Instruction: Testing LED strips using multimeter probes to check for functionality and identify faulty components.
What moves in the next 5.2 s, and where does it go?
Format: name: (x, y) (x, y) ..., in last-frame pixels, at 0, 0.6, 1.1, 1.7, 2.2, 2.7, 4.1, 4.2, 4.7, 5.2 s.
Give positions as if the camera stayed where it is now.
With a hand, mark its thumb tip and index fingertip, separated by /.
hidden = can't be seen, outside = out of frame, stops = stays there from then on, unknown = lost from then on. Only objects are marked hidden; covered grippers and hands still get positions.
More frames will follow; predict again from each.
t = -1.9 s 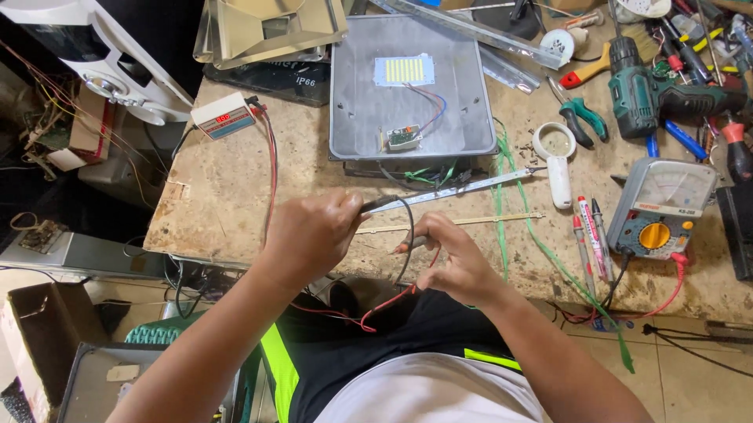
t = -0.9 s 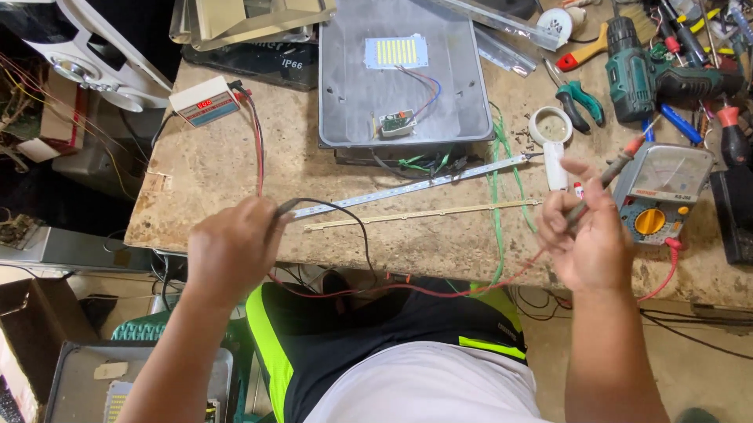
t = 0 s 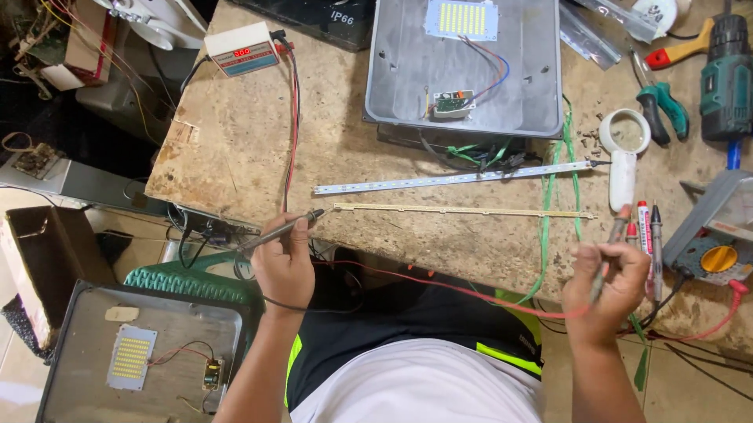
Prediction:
black test probe: (280, 233) (283, 216) stops
red-tipped test probe: (609, 253) (575, 237) (577, 249) (541, 255) (540, 255) (599, 266) (614, 264) (615, 264) (615, 264) (528, 259)
left hand: (301, 222)/(300, 219) (302, 208)/(305, 213) stops
right hand: (589, 246)/(602, 248) (560, 236)/(565, 227) (569, 239)/(576, 237) (527, 246)/(533, 239) (527, 247)/(532, 239) (590, 254)/(593, 247) (603, 251)/(609, 247) (602, 252)/(609, 246) (605, 253)/(610, 246) (514, 251)/(519, 239)

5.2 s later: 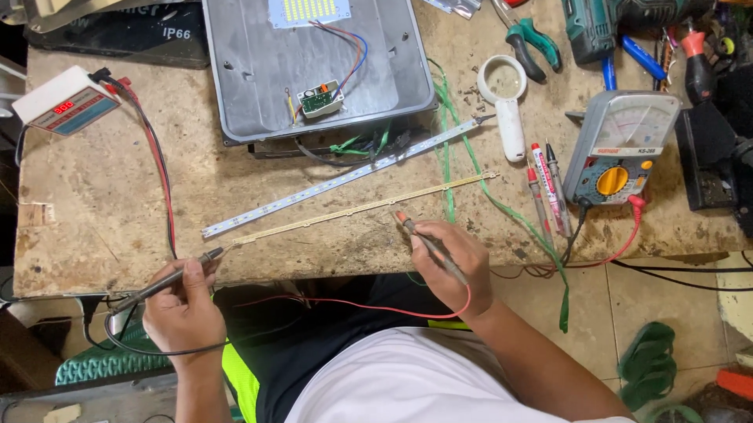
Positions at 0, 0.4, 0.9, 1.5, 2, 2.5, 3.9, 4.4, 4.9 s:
red-tipped test probe: (429, 246) (428, 243) (429, 244) (432, 242) (438, 243) (446, 244) stops
right hand: (415, 241)/(416, 228) (414, 240)/(415, 227) (414, 241)/(418, 228) (419, 238)/(421, 227) (423, 236)/(427, 227) (431, 237)/(434, 226) (430, 236)/(435, 226) (429, 234)/(433, 225) (431, 238)/(433, 232)

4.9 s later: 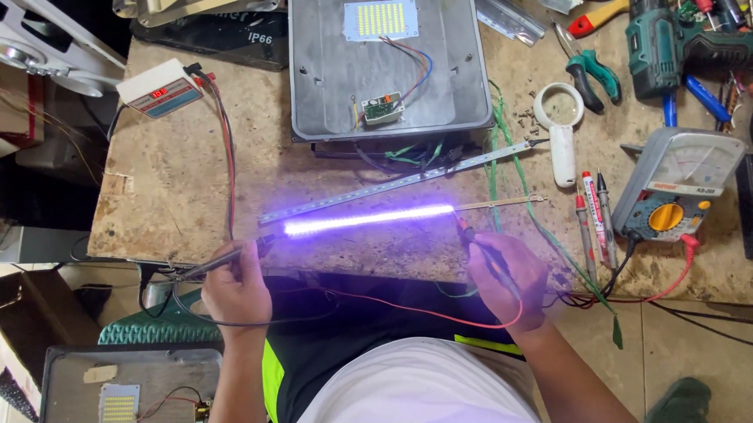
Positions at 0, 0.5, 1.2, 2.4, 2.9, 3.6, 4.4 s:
red-tipped test probe: (486, 253) (487, 255) (493, 255) (496, 255) (497, 256) (503, 256) (506, 257)
right hand: (471, 250)/(474, 244) (468, 249)/(473, 244) (481, 247)/(484, 237) (480, 246)/(485, 237) (480, 247)/(485, 238) (486, 246)/(490, 239) (489, 245)/(494, 238)

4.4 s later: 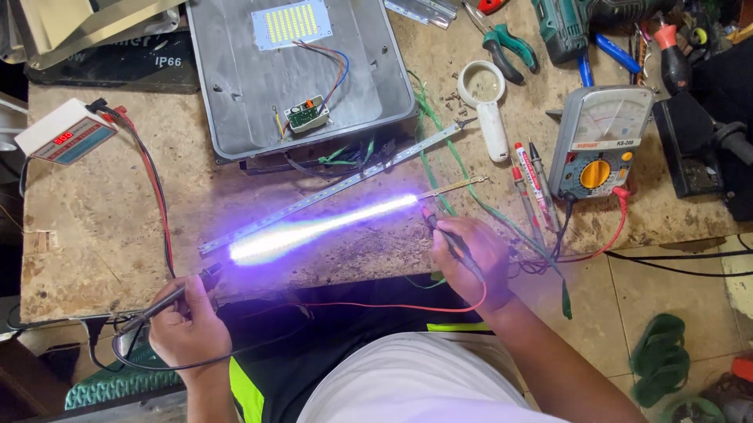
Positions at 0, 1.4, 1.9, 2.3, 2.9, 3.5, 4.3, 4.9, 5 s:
red-tipped test probe: (452, 242) (459, 243) (461, 243) (464, 242) (465, 243) (465, 240) (469, 240) stops
right hand: (434, 234)/(438, 226) (444, 233)/(444, 227) (443, 238)/(444, 227) (449, 234)/(449, 226) (449, 234)/(451, 226) (448, 231)/(450, 223) (454, 231)/(455, 223) stops

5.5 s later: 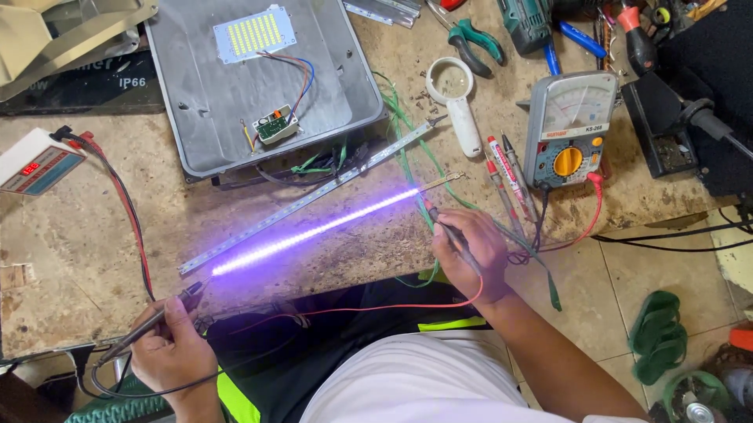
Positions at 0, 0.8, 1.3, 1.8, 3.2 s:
right hand: (435, 228)/(439, 219) (441, 226)/(445, 217) (443, 223)/(445, 220) (442, 224)/(444, 221) (450, 224)/(454, 214)

